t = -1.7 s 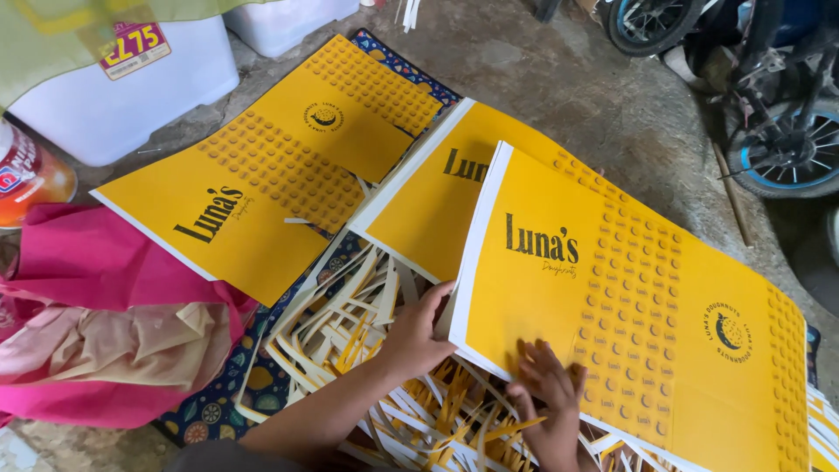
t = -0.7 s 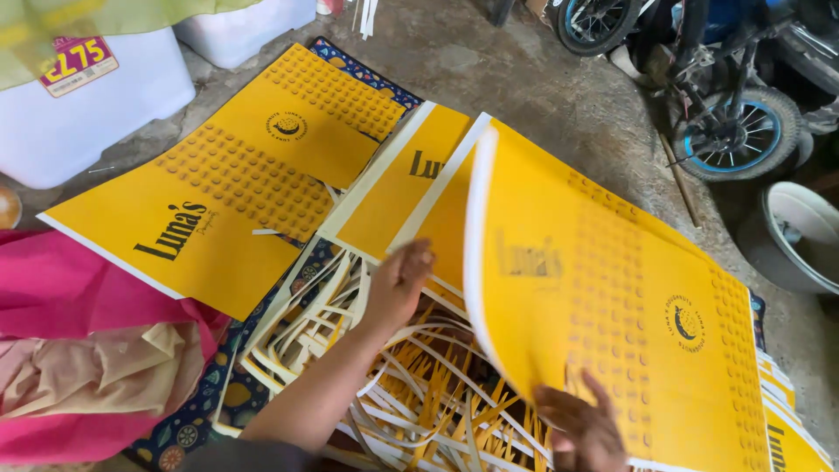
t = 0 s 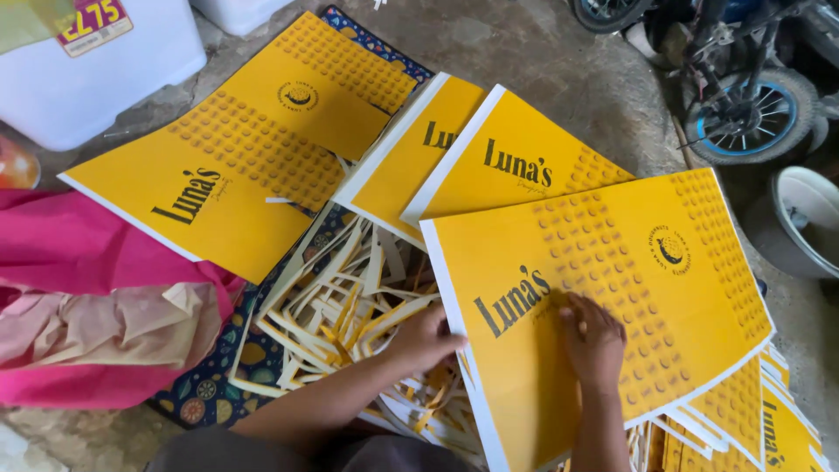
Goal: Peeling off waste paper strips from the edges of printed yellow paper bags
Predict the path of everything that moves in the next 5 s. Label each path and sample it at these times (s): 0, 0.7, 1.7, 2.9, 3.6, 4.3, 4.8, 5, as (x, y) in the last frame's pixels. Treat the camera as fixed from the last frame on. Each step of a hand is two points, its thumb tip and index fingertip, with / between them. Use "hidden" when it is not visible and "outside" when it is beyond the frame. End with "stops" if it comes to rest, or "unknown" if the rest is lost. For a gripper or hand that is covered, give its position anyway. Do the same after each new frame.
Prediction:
yellow Luna's printed paper sheet: (610, 302) (610, 303) (622, 310) (633, 309) (636, 302) (643, 310) stops
long white waste paper strip: hidden (436, 301) (445, 292) (467, 333) (461, 374) (538, 390) stops
left hand: (463, 335)/(460, 329) (415, 244)/(418, 258) (449, 301)/(447, 312) (464, 346)/(451, 352) (448, 323)/(446, 306) (562, 315)/(559, 266) (568, 310)/(566, 264) (567, 311)/(566, 265)
right hand: (566, 314)/(567, 298) (542, 297)/(553, 275) (550, 284)/(565, 267) (559, 276)/(573, 261) (571, 371)/(550, 357) (519, 374)/(506, 378) (519, 371)/(500, 392) (517, 376)/(493, 397)

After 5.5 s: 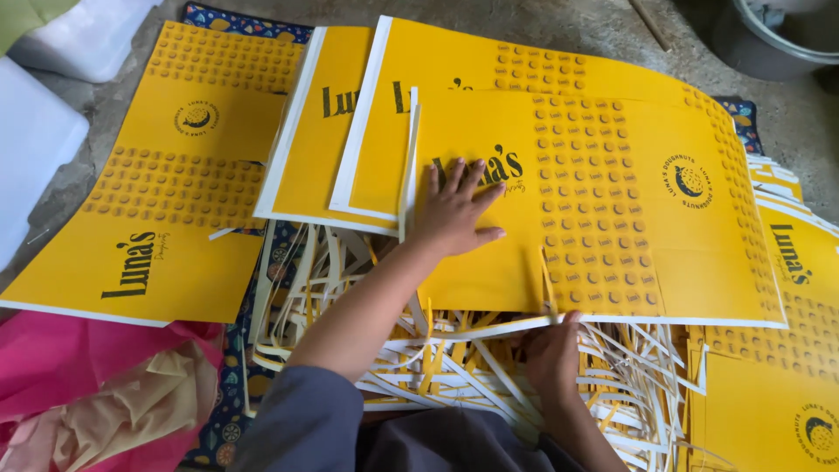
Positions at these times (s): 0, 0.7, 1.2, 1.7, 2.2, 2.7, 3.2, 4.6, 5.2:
yellow Luna's printed paper sheet: (606, 207) (595, 234) (582, 226) (577, 230) (577, 227) (575, 227) (575, 228) (496, 230) (497, 231)
long white waste paper strip: (544, 321) (510, 328) (548, 328) (541, 344) (552, 339) (553, 356) (553, 345) (540, 360) (555, 414)
left hand: (507, 234)/(504, 184) (504, 213)/(490, 171) (488, 200)/(476, 160) (484, 201)/(475, 161) (484, 200)/(475, 160) (485, 201)/(475, 161) (483, 201)/(474, 161) (493, 229)/(484, 178) (490, 227)/(483, 177)
right hand: (568, 314)/(551, 332) (510, 324)/(498, 350) (567, 323)/(542, 334) (550, 333)/(529, 342) (612, 340)/(592, 341) (596, 351)/(589, 363) (652, 355)/(625, 355) (623, 348)/(610, 348) (626, 351)/(601, 373)

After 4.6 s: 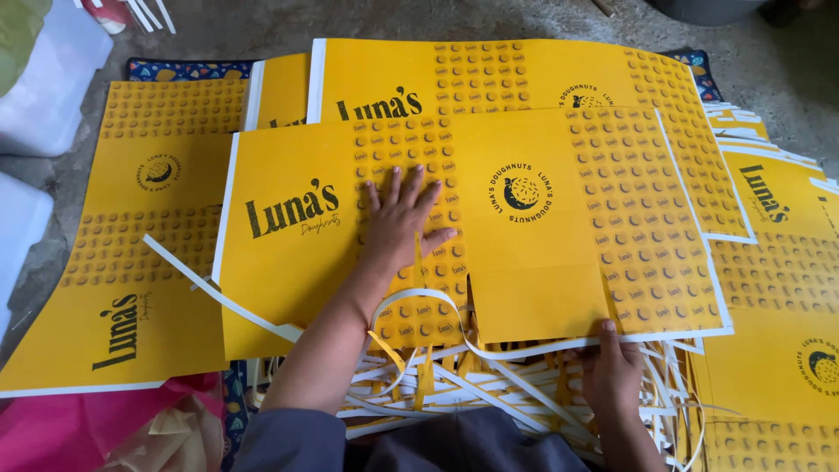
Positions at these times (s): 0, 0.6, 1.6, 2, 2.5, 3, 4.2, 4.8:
yellow Luna's printed paper sheet: (459, 229) (462, 230) (458, 222) (457, 222) (457, 222) (452, 223) (438, 221) (410, 188)
long white waste paper strip: (524, 351) (540, 406) (540, 369) (546, 385) (551, 380) (546, 391) (540, 384) (512, 396)
left hand: (455, 230)/(439, 180) (453, 228)/(438, 178) (451, 228)/(436, 180) (450, 228)/(436, 179) (449, 228)/(435, 180) (448, 230)/(433, 183) (434, 232)/(424, 182) (521, 250)/(506, 209)
right hand: (610, 321)/(598, 324) (612, 325)/(591, 352) (625, 329)/(624, 336) (628, 337)/(623, 339) (632, 343)/(632, 352) (671, 332)/(661, 339) (716, 341)/(711, 332) (542, 387)/(537, 377)

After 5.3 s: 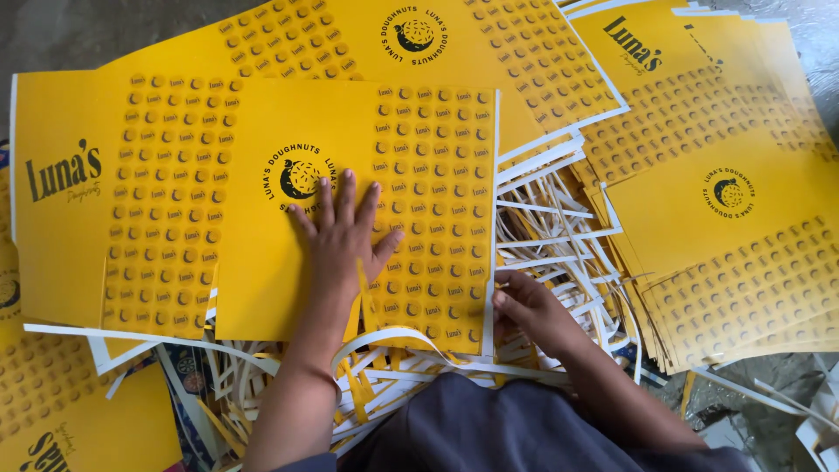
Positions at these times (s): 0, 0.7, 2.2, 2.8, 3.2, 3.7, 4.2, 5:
yellow Luna's printed paper sheet: (249, 210) (256, 205) (264, 203) (271, 198) (271, 194) stops
left hand: (402, 226)/(376, 186) (403, 239)/(381, 193) (403, 254)/(389, 207) (402, 260)/(392, 214) stops
right hand: (492, 299)/(481, 287) (487, 285)/(477, 280) (488, 260)/(487, 268) (488, 274)/(489, 276) (488, 279)/(486, 280) (494, 281)/(490, 283) (510, 272)/(496, 263) (541, 188)/(538, 186)

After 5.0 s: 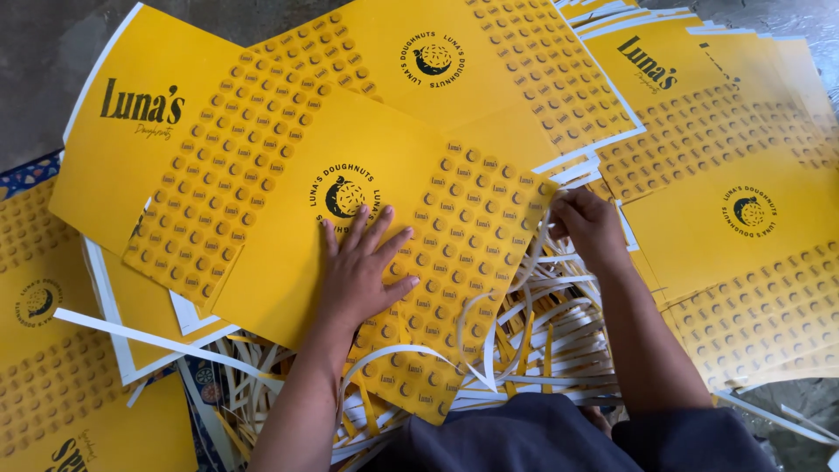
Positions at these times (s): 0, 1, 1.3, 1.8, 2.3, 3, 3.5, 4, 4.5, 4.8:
yellow Luna's printed paper sheet: (295, 203) (306, 212) (289, 197) (265, 209) (279, 208) (627, 169) (740, 184) (723, 201) stops
long white waste paper strip: (478, 367) (480, 362) (468, 362) (468, 362) (468, 362) (468, 362) (468, 362) (468, 362) (398, 332) (320, 389)
left hand: (417, 278)/(410, 231) (416, 274)/(409, 228) (420, 254)/(405, 211) (408, 219)/(385, 184) (425, 236)/(413, 193) (555, 280)/(578, 240) (546, 295)/(555, 259) (432, 333)/(425, 293) (338, 422)/(326, 405) outside/(297, 436)
right hand: (557, 203)/(554, 201) (575, 240)/(582, 221) (522, 275)/(517, 250) (487, 324)/(492, 311) (520, 290)/(517, 280) (770, 368)/(764, 367) (743, 380)/(741, 383) (689, 346)/(736, 338) (557, 284)/(555, 263) (610, 274)/(606, 254)

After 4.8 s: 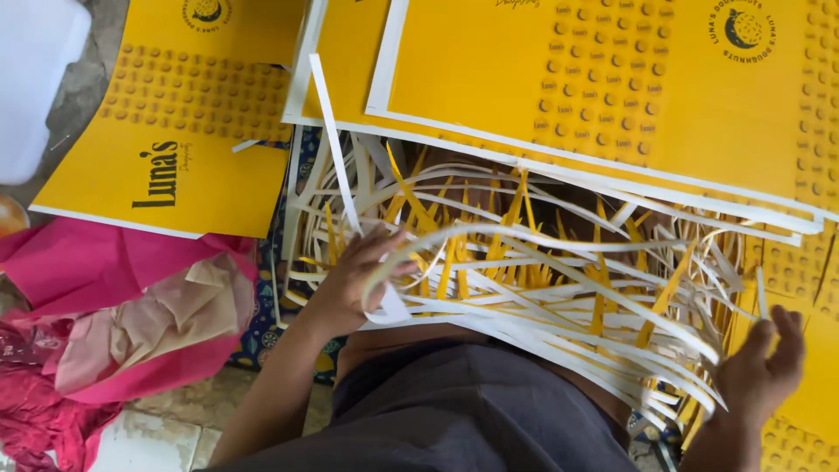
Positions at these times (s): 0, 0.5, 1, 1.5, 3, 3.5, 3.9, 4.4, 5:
yellow Luna's printed paper sheet: (642, 59) (642, 59) (642, 59) (642, 59) (634, 43) (633, 51) (660, 107) (664, 145) (658, 138)
long white waste paper strip: (505, 232) (532, 312) (461, 222) (506, 238) (518, 204) (524, 204) hidden hidden hidden
left hand: (383, 284)/(415, 262) (447, 394)/(460, 338) (386, 285)/(364, 220) (466, 301)/(459, 222) (497, 213)/(501, 190) (468, 189)/(474, 174) (385, 171)/(428, 151) (474, 226)/(473, 229) (437, 124)/(409, 91)
right hand: (761, 326)/(768, 308) (578, 315)/(598, 268) (628, 309)/(649, 264) (644, 364)/(656, 272) (574, 183)/(587, 144) (602, 173)/(602, 158) (718, 222)/(697, 218) (650, 224)/(673, 186) (562, 173)/(566, 137)

